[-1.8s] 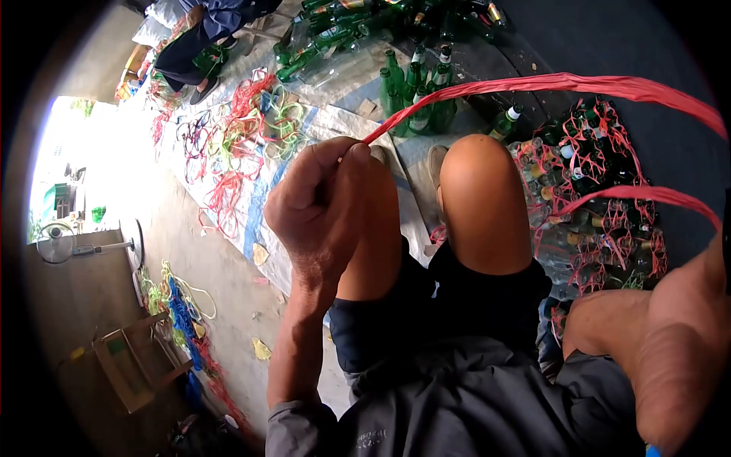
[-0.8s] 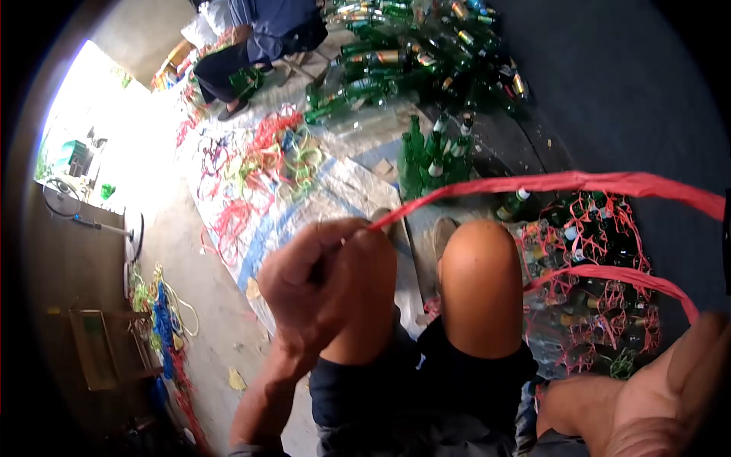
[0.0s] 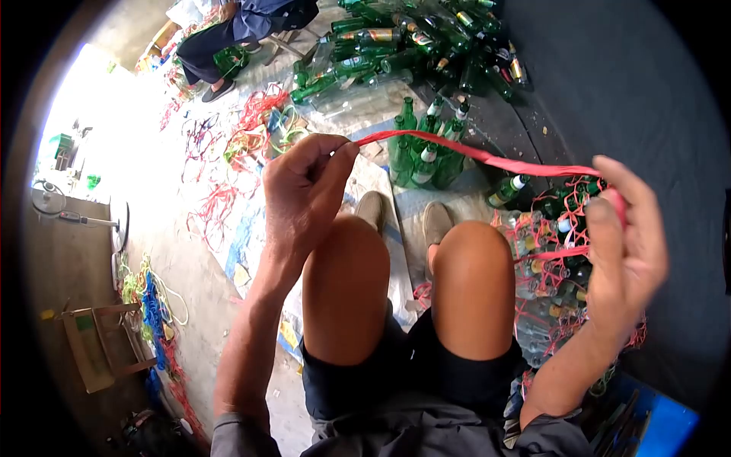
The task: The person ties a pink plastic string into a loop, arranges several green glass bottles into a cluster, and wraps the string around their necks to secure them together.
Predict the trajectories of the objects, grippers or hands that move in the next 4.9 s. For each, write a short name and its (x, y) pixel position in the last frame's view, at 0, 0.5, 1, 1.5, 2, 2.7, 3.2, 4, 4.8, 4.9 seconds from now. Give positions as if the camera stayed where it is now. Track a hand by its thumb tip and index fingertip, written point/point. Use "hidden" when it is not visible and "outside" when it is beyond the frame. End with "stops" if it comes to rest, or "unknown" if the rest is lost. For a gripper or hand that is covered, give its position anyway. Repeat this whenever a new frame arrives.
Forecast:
pink plastic string: (503, 163) (456, 101) (439, 80) (390, 116) (385, 130) (383, 134) (383, 143) (387, 160) (405, 192) (407, 191)
left hand: (348, 150)/(347, 151) (359, 63)/(354, 68) (378, 67)/(374, 71) (379, 117)/(376, 121) (372, 132)/(368, 136) (369, 139)/(366, 143) (372, 147)/(370, 154) (388, 170)/(389, 178) (416, 197)/(415, 204) (419, 197)/(418, 205)
right hand: (598, 199)/(602, 164) (517, 133)/(518, 134) (488, 103)/(483, 112) (461, 133)/(458, 134) (461, 143)/(456, 142) (458, 147)/(454, 148) (457, 151)/(453, 151) (458, 185)/(456, 191) (455, 195)/(452, 203) (455, 196)/(455, 203)

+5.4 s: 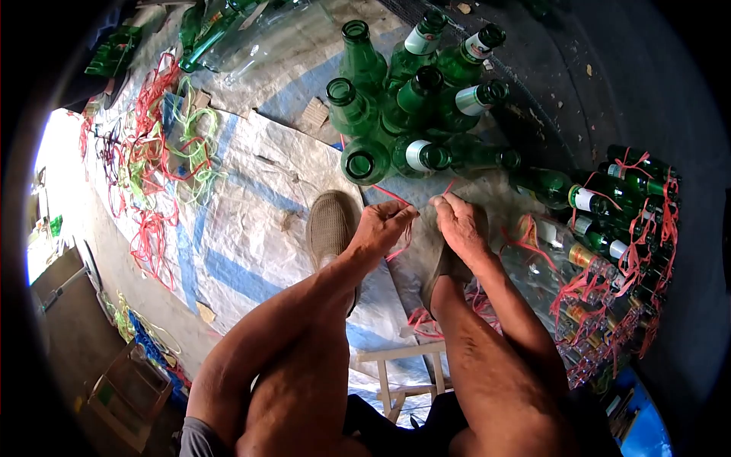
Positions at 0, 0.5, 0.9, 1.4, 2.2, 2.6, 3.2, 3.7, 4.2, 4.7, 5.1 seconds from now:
pink plastic string: (388, 193) (432, 217) (437, 208) (431, 207) (426, 195) (423, 190) (415, 190) (407, 191) (416, 189) stops
left hand: (414, 209)/(414, 221) (421, 197)/(425, 209) (423, 196)/(430, 208) (424, 196)/(423, 211) (421, 194)/(412, 209) (412, 188)/(402, 203) (410, 186)/(406, 200) (412, 193)/(406, 206) (407, 192)/(407, 196) (415, 194)/(412, 196) (414, 195)/(412, 197)
right hand: (440, 200)/(439, 205) (441, 218)/(444, 227) (422, 234)/(414, 234) (423, 242)/(426, 246) (436, 201)/(434, 199) (444, 197)/(441, 197) (423, 196)/(421, 194) (419, 190)/(430, 208) (428, 183)/(429, 190) (434, 183)/(433, 184) (437, 180)/(438, 187)

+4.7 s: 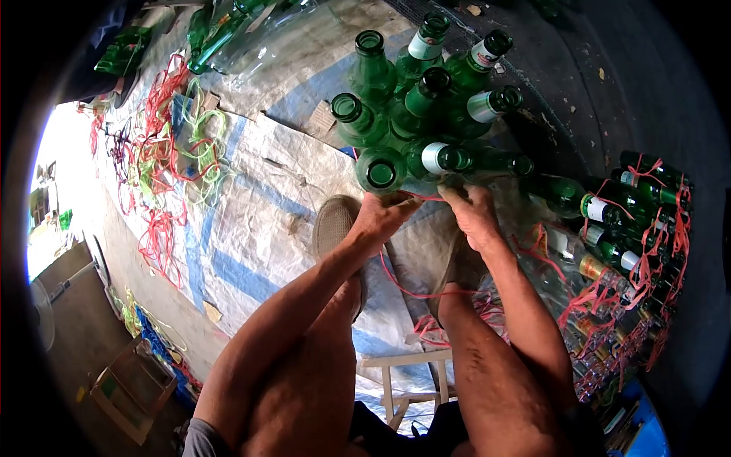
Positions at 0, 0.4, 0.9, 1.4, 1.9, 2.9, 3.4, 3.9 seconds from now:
pink plastic string: (427, 198) (430, 198) (428, 202) (421, 210) (416, 209) (412, 223) (414, 215) (415, 215)
left hand: (423, 201)/(420, 203) (422, 201)/(421, 203) (418, 205)/(417, 208) (408, 213)/(406, 214) (389, 194)/(395, 204) (386, 207)/(388, 221) (404, 215)/(403, 217) (404, 217)/(405, 219)
right hand: (443, 190)/(442, 190) (446, 187)/(446, 193) (447, 192)/(449, 207) (438, 201)/(440, 216) (438, 201)/(438, 214) (433, 212)/(439, 220) (429, 218)/(426, 220) (430, 218)/(428, 223)

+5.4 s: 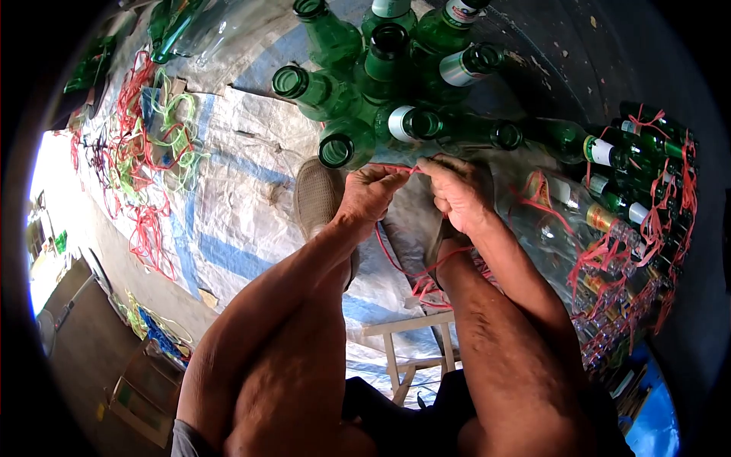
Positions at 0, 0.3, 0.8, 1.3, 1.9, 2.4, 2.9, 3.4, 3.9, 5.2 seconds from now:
pink plastic string: (412, 170) (417, 170) (421, 167) (424, 165) (396, 159) (411, 245) (411, 157) (414, 160) (423, 164) (414, 162)
left hand: (406, 172)/(402, 184) (409, 173)/(405, 180) (417, 176)/(419, 183) (429, 181)/(436, 182) (443, 160)/(448, 168) (448, 153)/(446, 165) (459, 156)/(459, 162) (464, 162)/(459, 166) (460, 166)/(460, 160) (452, 162)/(442, 174)
right hand: (424, 163)/(427, 172) (427, 164)/(434, 171) (435, 158)/(452, 157) (446, 162)/(457, 164) (465, 145)/(466, 130) (474, 141)/(475, 135) (478, 148)/(474, 149) (480, 153)/(477, 158) (478, 150)/(477, 160) (504, 129)/(488, 129)

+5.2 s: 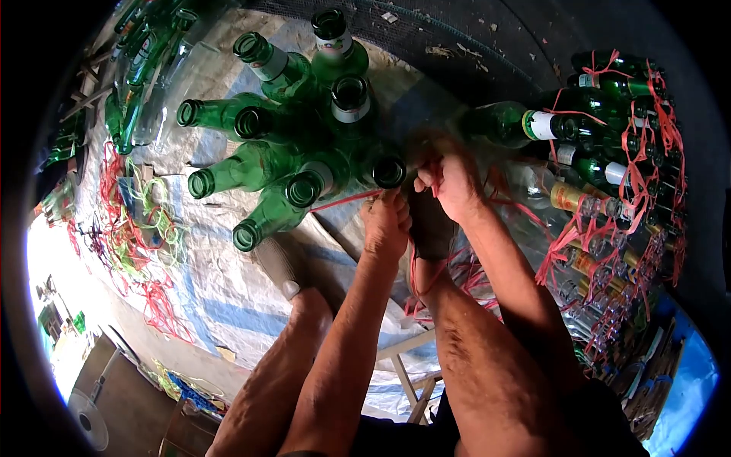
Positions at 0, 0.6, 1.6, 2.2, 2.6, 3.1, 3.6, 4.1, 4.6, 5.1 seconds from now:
left hand: (398, 183)/(390, 199) (399, 181)/(390, 195) (398, 180)/(389, 196) (400, 182)/(387, 195) (399, 181)/(387, 195) (396, 183)/(399, 187) (397, 183)/(398, 192) (397, 185)/(394, 194) stops
right hand: (434, 136)/(418, 142) (446, 132)/(427, 130) (407, 173)/(415, 181) (408, 181)/(418, 189) (422, 182)/(425, 188) (415, 178)/(414, 181) (418, 179)/(418, 185) (440, 178)/(437, 188) (433, 186)/(430, 191) (454, 178)/(448, 179)

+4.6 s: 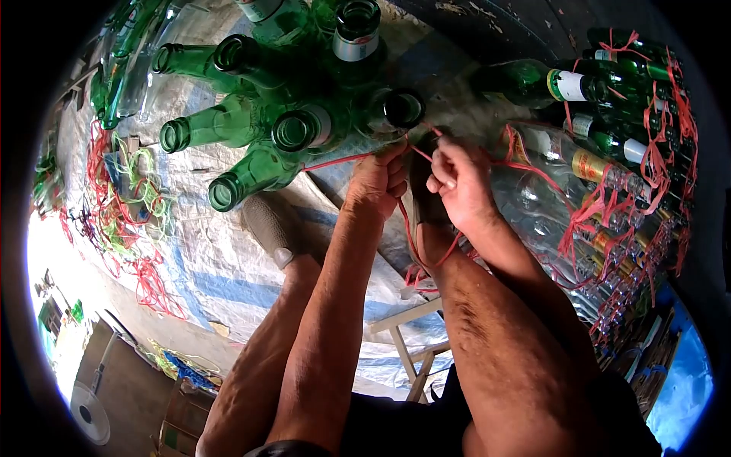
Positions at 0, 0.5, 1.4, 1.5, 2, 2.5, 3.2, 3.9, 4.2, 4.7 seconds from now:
pink plastic string: (345, 160) (353, 158) (353, 157) (351, 153) (344, 150) (341, 150) (342, 149) (351, 144) stops
left hand: (403, 141)/(392, 153) (400, 141)/(395, 151) (401, 143)/(399, 151) (396, 144)/(395, 151) (384, 142)/(372, 156) stops
right hand: (445, 142)/(441, 147) (467, 135)/(461, 136) (435, 97)/(431, 98) (435, 92)/(430, 90) (414, 97)/(418, 86) (432, 121)/(434, 120) (333, 419)/(345, 404) (335, 449)/(338, 435) (333, 455)/(332, 439) (419, 191)/(418, 172)

